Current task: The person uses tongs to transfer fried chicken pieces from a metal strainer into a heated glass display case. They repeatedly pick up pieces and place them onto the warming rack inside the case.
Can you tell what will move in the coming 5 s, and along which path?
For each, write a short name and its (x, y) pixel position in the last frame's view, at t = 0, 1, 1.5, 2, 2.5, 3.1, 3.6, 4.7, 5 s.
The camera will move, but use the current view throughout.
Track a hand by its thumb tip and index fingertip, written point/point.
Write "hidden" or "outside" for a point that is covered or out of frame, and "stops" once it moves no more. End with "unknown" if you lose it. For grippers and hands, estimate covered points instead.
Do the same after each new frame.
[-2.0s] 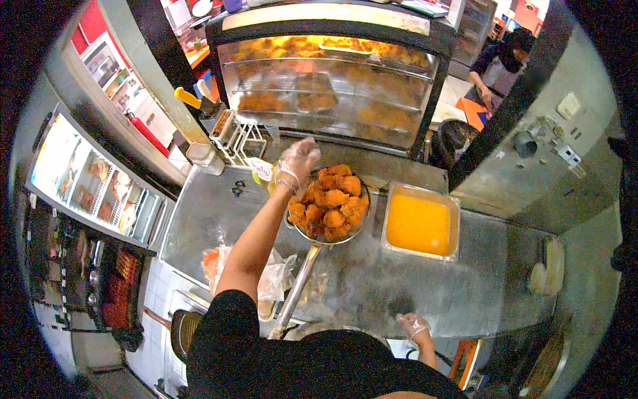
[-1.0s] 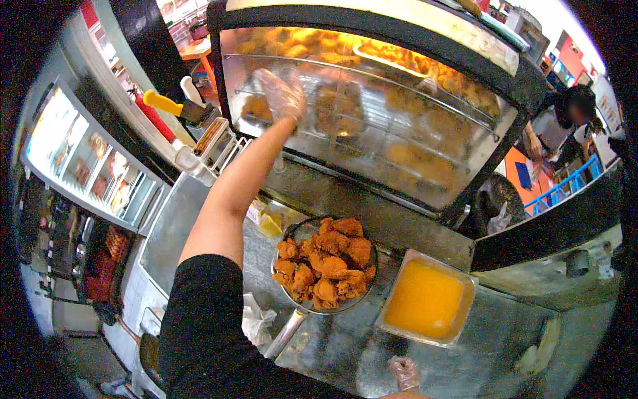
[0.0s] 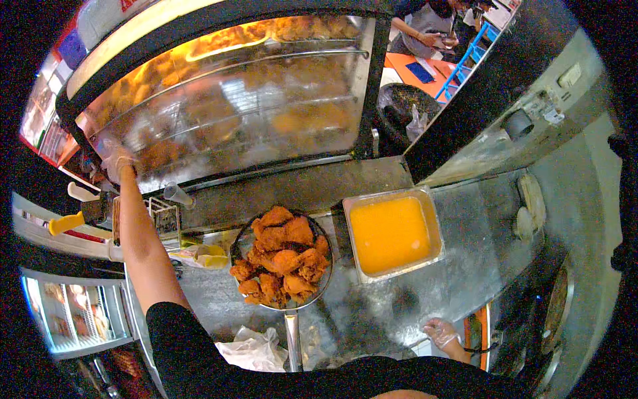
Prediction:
metal tongs: hidden outside outside outside outside (360, 371) (366, 327) (347, 319) (352, 321)
sliding glass door panel: (164, 130) (286, 106) stops
left hand: (130, 134)/(122, 133) outside outside outside outside outside outside outside outside
right hand: (426, 330)/(427, 327) (414, 255)/(410, 254) (364, 345)/(360, 343) outside outside outside (383, 341)/(379, 350) (364, 335)/(356, 348) (366, 342)/(365, 348)

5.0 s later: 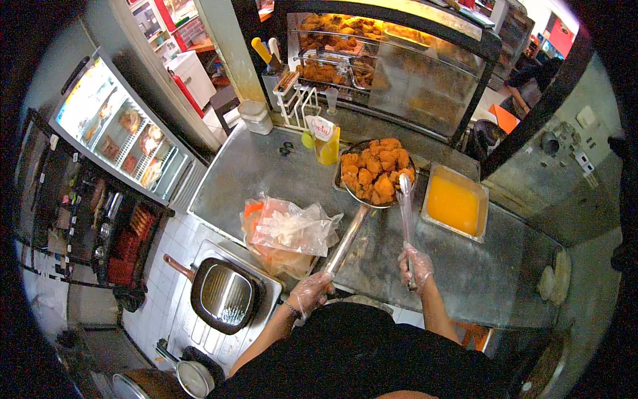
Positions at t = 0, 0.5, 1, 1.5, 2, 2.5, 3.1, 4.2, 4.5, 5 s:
metal tongs: (408, 227) (390, 162) (314, 63) (402, 123) (401, 215) (400, 198) (396, 166) (406, 152) (410, 222) (409, 204)
fried chicken piece: (403, 179) (372, 110) (303, 50) hidden hidden hidden hidden hidden hidden hidden
fried chicken piece: hidden hidden hidden (389, 158) (389, 158) (392, 159) (371, 122) hidden hidden hidden
left hand: (331, 276)/(333, 283) (324, 273)/(328, 277) (318, 271)/(325, 279) (327, 277)/(328, 281) (336, 279)/(335, 284) (338, 281)/(338, 282) (337, 273)/(338, 286) (330, 270)/(334, 276) (334, 269)/(337, 273) (336, 268)/(337, 274)
right hand: (410, 248)/(404, 257) (396, 185)/(396, 200) (311, 67)/(316, 75) (406, 140)/(408, 154) (401, 236)/(406, 251) (396, 212)/(397, 225) (404, 182)/(399, 192) (405, 179)/(414, 191) (417, 251)/(432, 248) (425, 229)/(431, 227)

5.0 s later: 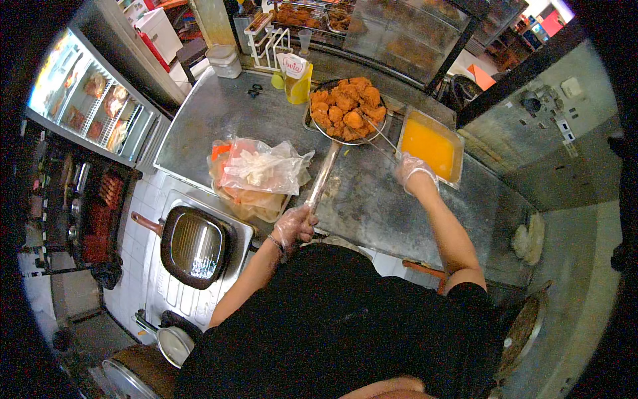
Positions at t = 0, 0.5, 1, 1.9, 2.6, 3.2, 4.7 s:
metal tongs: (385, 142) (397, 146) (342, 37) (400, 92) (394, 127) (364, 49) (349, 150)
fried chicken piece: (375, 115) (369, 106) (323, 13) hidden hidden hidden hidden
fried chicken piece: hidden hidden hidden (371, 94) (374, 92) (343, 18) hidden
right hand: (402, 167)/(407, 166) (414, 167)/(408, 178) (346, 51)/(349, 64) (400, 119)/(407, 133) (399, 144)/(403, 156) (366, 61)/(371, 72) (355, 165)/(372, 161)

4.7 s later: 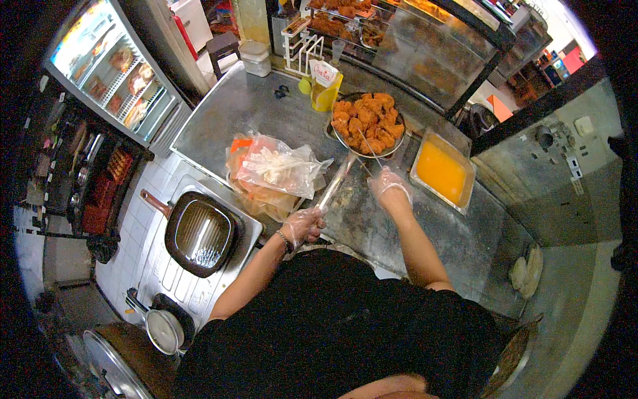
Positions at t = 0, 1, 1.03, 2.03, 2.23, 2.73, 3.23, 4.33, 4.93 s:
metal tongs: (368, 163) (385, 137) (387, 133) (359, 21) (389, 56) (411, 145) (404, 133) (357, 13) (419, 94)
fried chicken piece: (343, 129) (347, 102) (348, 97) (357, 6) hidden hidden hidden hidden hidden
fried chicken piece: hidden hidden hidden hidden hidden (390, 125) (391, 127) (355, 2) hidden
right hand: (372, 178)/(388, 176) (404, 156)/(404, 170) (404, 151)/(404, 164) (354, 35)/(356, 45) (386, 72)/(388, 85) (412, 168)/(417, 179) (407, 139)/(410, 141) (349, 6)/(350, 9) (416, 110)/(417, 120)

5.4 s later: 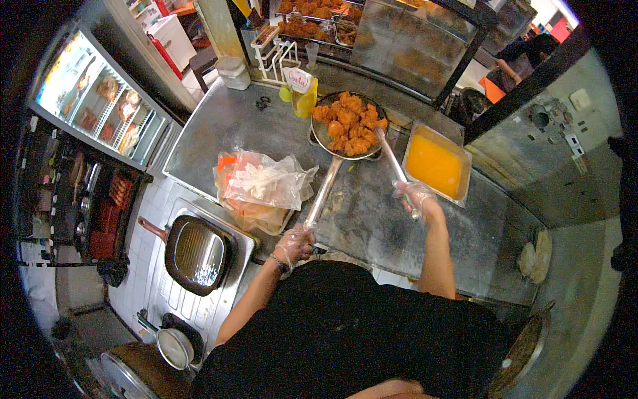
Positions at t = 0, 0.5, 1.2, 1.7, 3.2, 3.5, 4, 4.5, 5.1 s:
metal tongs: (395, 168) (386, 158) (367, 75) (328, 17) (389, 115) (359, 167) (361, 168) (352, 168) (357, 143)
fried chicken piece: (379, 126) (375, 119) (345, 38) (323, 9) hidden hidden hidden hidden hidden
fried chicken piece: hidden hidden hidden hidden (332, 128) (332, 128) (333, 132) (325, 134) (322, 111)
right hand: (399, 183)/(401, 195) (383, 169)/(389, 179) (374, 87)/(376, 100) (325, 8)/(324, 13) (391, 135)/(394, 150) (363, 198)/(373, 199) (367, 187)/(366, 197) (361, 195)/(371, 190) (368, 166)/(373, 177)

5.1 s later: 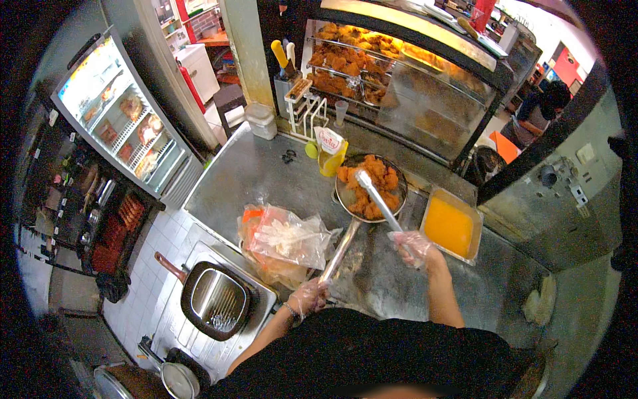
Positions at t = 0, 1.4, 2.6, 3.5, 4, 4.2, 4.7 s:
metal tongs: (385, 211) (415, 215) (420, 165) (384, 111) (394, 220) (378, 210) (400, 207)
fried chicken piece: hidden (387, 201) (390, 119) hidden hidden hidden hidden
fried chicken piece: hidden hidden hidden (389, 181) (389, 181) (389, 181) (385, 165)
right hand: (394, 234)/(397, 243) (410, 237)/(416, 241) (432, 189)/(428, 199) (385, 131)/(393, 138) (398, 245)/(406, 249) (386, 233)/(396, 234) (408, 227)/(406, 237)

